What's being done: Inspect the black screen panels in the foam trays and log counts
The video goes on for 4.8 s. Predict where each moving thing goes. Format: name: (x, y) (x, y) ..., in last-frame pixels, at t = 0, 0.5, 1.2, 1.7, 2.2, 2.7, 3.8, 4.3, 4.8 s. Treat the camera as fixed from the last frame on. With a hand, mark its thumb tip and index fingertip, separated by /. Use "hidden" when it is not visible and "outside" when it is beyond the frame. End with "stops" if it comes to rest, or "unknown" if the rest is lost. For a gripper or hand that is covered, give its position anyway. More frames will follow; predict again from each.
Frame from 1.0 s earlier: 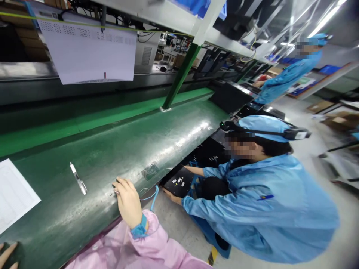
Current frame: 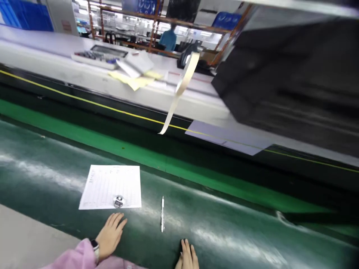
left hand: (118, 230)/(127, 220) (110, 233)/(126, 220) (113, 228)/(120, 218) (116, 236)/(122, 225) (115, 237)/(123, 223) (116, 238)/(123, 224) (118, 236)/(123, 223) (121, 233)/(123, 221) (114, 230)/(119, 217)

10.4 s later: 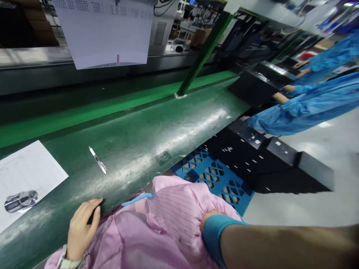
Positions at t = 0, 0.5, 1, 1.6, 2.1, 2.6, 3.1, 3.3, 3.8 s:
white pen: (98, 160) (98, 160) (98, 160) (96, 170) (63, 194) (97, 173) (106, 149) (106, 145) (99, 146)
printed paper log sheet: (27, 179) (27, 179) (27, 179) (27, 179) outside (39, 193) (53, 185) stops
metal tally counter: (21, 201) (21, 201) (21, 201) (21, 201) (25, 213) outside outside stops
left hand: (98, 209)/(102, 202) (97, 210)/(101, 204) (99, 212)/(104, 206) (36, 220)/(2, 223) (31, 209)/(18, 205) outside (11, 223)/outside (67, 201)/(67, 189) (80, 195)/(79, 185)

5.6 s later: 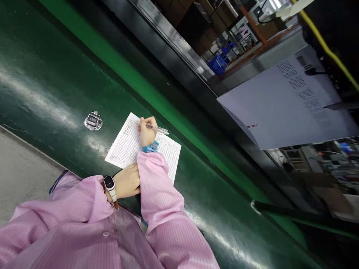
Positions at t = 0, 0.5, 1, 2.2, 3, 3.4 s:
white pen: (156, 129) (153, 126) (154, 127) (194, 154) (196, 161) (196, 160)
right hand: (142, 117)/(145, 124) (142, 119)/(145, 126) (143, 119)/(146, 126) (187, 136)/(184, 139) (193, 143)/(188, 143) (191, 141)/(186, 141)

